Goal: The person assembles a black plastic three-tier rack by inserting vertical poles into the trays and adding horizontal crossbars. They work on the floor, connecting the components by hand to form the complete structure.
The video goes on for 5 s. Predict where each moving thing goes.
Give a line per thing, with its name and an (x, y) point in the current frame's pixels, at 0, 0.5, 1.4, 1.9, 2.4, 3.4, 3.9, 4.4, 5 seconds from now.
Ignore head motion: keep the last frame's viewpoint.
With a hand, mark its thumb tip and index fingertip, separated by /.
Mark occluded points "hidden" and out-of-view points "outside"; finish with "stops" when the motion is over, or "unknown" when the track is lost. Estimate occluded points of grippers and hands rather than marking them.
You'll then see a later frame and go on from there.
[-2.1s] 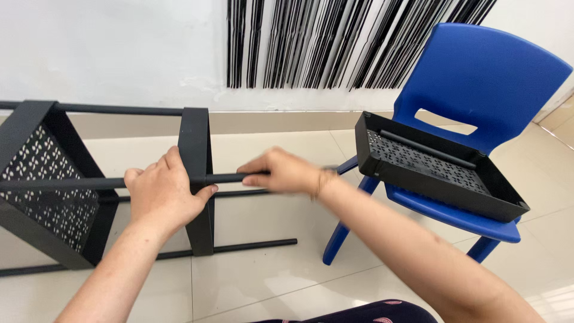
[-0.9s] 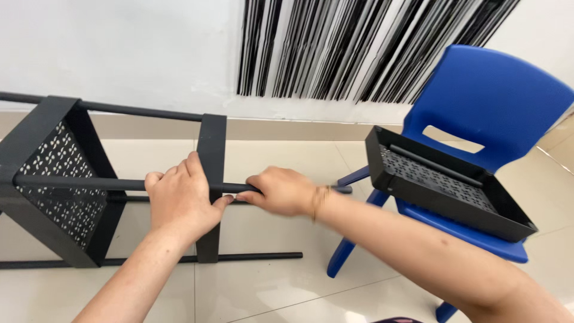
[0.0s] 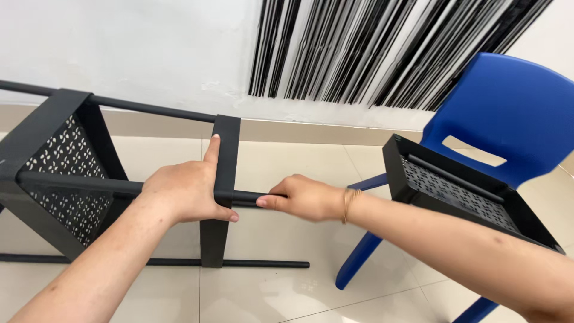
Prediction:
black plastic tiered rack: (103, 184) (78, 198) (124, 204) (187, 194) (130, 203) (107, 204) stops
black plastic pole: (300, 200) (277, 259) stops
black plastic pole: (456, 179) (456, 179) (456, 179) (448, 172) (432, 127) (290, 232) (284, 236) (293, 240) (290, 229)
left hand: (230, 225)/(209, 135) (221, 258)/(208, 169) (221, 248)/(201, 222) (220, 252)/(191, 229) (225, 251)/(199, 221) (234, 258)/(201, 226) (240, 253)/(210, 248) (242, 249)/(210, 248) (242, 251)/(208, 256)
right hand: (256, 203)/(275, 215) (213, 157)/(214, 160) (236, 258)/(234, 231) (444, 171)/(441, 160) (429, 142)/(430, 128) (271, 237)/(271, 234) (257, 236)/(262, 238) (267, 244)/(276, 244) (262, 242)/(270, 238)

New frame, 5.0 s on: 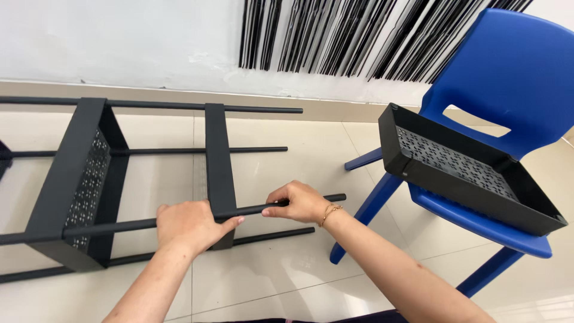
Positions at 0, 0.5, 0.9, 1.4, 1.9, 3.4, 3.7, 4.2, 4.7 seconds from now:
black plastic tiered rack: (100, 182) (101, 190) (102, 178) (100, 187) (88, 172) (191, 4) (209, 17) (220, 25) (227, 29)
black plastic pole: (289, 205) (283, 214) (291, 206) (287, 211) (251, 207) hidden hidden hidden hidden
left hand: (242, 227)/(208, 233) (239, 229)/(208, 226) (240, 228)/(205, 228) (239, 230)/(210, 225) (198, 220)/(168, 222) unknown
right hand: (262, 217)/(270, 214) (260, 209)/(281, 219) (252, 217)/(268, 217) (242, 228)/(243, 206) (341, 179)/(340, 165) outside outside outside (510, 119)/(514, 103)

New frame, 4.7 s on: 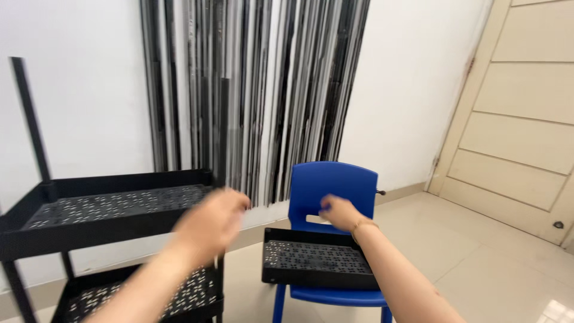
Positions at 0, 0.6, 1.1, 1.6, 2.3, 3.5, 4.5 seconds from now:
black plastic tiered rack: (112, 224) (112, 224) (112, 224) (112, 224) (112, 224) (103, 224) (115, 238)
black perforated tray: (323, 258) (311, 253) (330, 146) (83, 24) (77, 68) (81, 72) (6, 67)
left hand: (237, 217)/(241, 206) (263, 254)/(250, 249) (275, 140)/(264, 125) outside outside outside (143, 32)/(144, 37)
right hand: (319, 214)/(322, 203) (363, 264)/(369, 256) (400, 173)/(399, 151) (227, 73)/(227, 63) (212, 84)/(208, 75) (217, 70)/(213, 67) (183, 45)/(158, 42)

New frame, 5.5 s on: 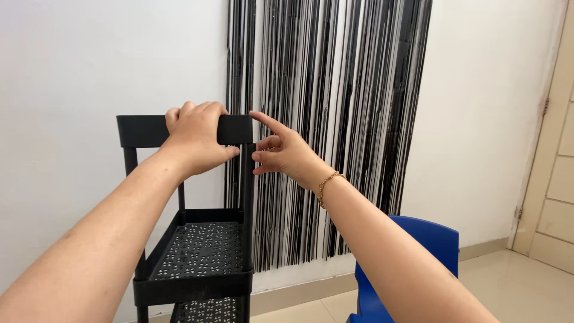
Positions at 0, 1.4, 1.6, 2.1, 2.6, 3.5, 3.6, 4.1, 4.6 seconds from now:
black plastic tiered rack: (197, 256) (226, 261) (226, 258) (236, 259) (245, 258) (211, 261) (213, 260) (192, 255) (207, 257)
black perforated tray: (186, 130) (226, 132) (225, 129) (201, 128) (204, 129) (211, 138) (213, 138) (181, 133) (220, 137)
left hand: (233, 154)/(224, 125) (136, 73)/(143, 108) (238, 145)/(216, 116) (295, 158)/(276, 128) (296, 159)/(283, 126) (117, 113)/(121, 127) (113, 116)/(120, 132) (118, 102)/(119, 102) (204, 119)/(200, 134)
right hand: (253, 159)/(253, 113) (319, 149)/(310, 114) (319, 158)/(313, 111) (299, 161)/(310, 120) (310, 155)/(299, 118) (297, 120)/(297, 138) (301, 119)/(301, 137) (247, 109)/(247, 132) (280, 126)/(268, 126)

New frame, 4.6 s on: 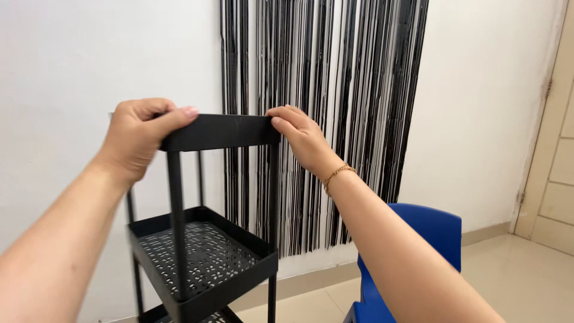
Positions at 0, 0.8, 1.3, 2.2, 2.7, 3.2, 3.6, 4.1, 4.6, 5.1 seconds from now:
black plastic tiered rack: (202, 256) (219, 239) (200, 252) (214, 249) (203, 242) (197, 261) (217, 243) (215, 237) (205, 236) (203, 228)
black perforated tray: (211, 130) (217, 116) (190, 126) (213, 126) (202, 122) (200, 130) (223, 121) (208, 117) (213, 122) (202, 115)
left hand: (192, 111)/(189, 127) (164, 89)/(153, 117) (208, 107)/(199, 104) (129, 93)/(131, 120) (161, 88)/(161, 87) (227, 117)/(211, 123) (193, 86)/(175, 106) (162, 96)/(146, 95) (174, 136)/(162, 105) (136, 121)/(129, 90)
right hand: (276, 117)/(263, 117) (266, 100)/(262, 109) (225, 119)/(228, 77) (289, 107)/(287, 117) (263, 106)/(262, 108) (294, 123)/(280, 123) (270, 109)/(266, 110) (226, 127)/(224, 92) (296, 139)/(300, 109) (282, 141)/(294, 109)

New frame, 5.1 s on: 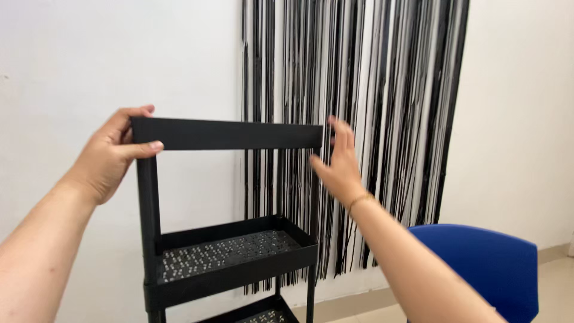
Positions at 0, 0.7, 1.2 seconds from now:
black plastic tiered rack: (229, 256) (234, 248) (219, 227)
black perforated tray: (229, 134) (236, 125) (216, 108)
left hand: (161, 142)/(155, 109) (180, 257)/(150, 254) (148, 232)/(142, 232)
right hand: (311, 159)/(324, 125) (306, 232)/(310, 217) (285, 217)/(287, 213)

